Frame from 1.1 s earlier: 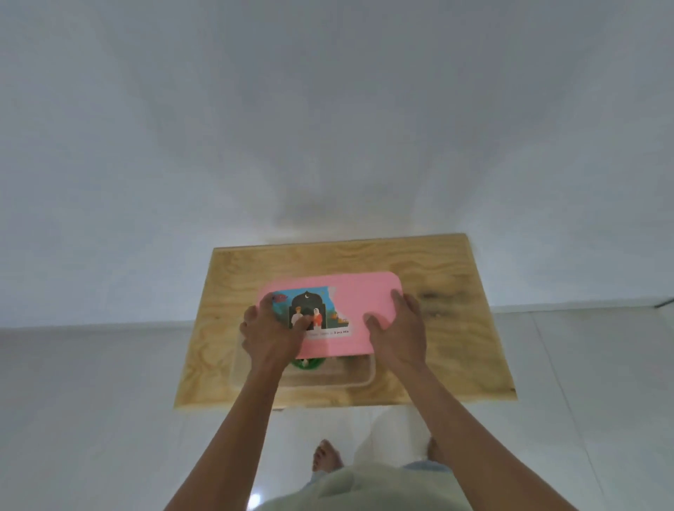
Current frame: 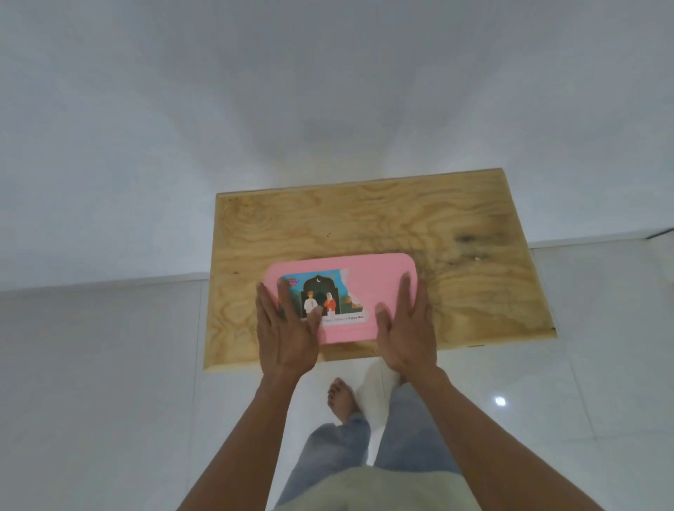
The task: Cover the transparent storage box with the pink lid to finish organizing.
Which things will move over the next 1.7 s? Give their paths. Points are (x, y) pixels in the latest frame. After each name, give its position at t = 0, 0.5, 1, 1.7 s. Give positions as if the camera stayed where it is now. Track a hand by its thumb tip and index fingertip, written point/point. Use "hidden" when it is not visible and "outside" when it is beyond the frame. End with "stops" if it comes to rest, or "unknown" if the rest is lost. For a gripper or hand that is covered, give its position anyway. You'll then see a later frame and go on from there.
pink lid with picture sticker: (340, 299) (344, 299) (341, 299) (340, 252)
transparent storage box: (340, 315) (340, 315) (340, 315) (342, 265)
left hand: (316, 305)/(276, 282) (317, 303)/(290, 269) (320, 301)/(291, 267) (317, 253)/(288, 230)
right hand: (383, 304)/(409, 276) (369, 297)/(388, 262) (365, 296)/(388, 263) (370, 253)/(402, 230)

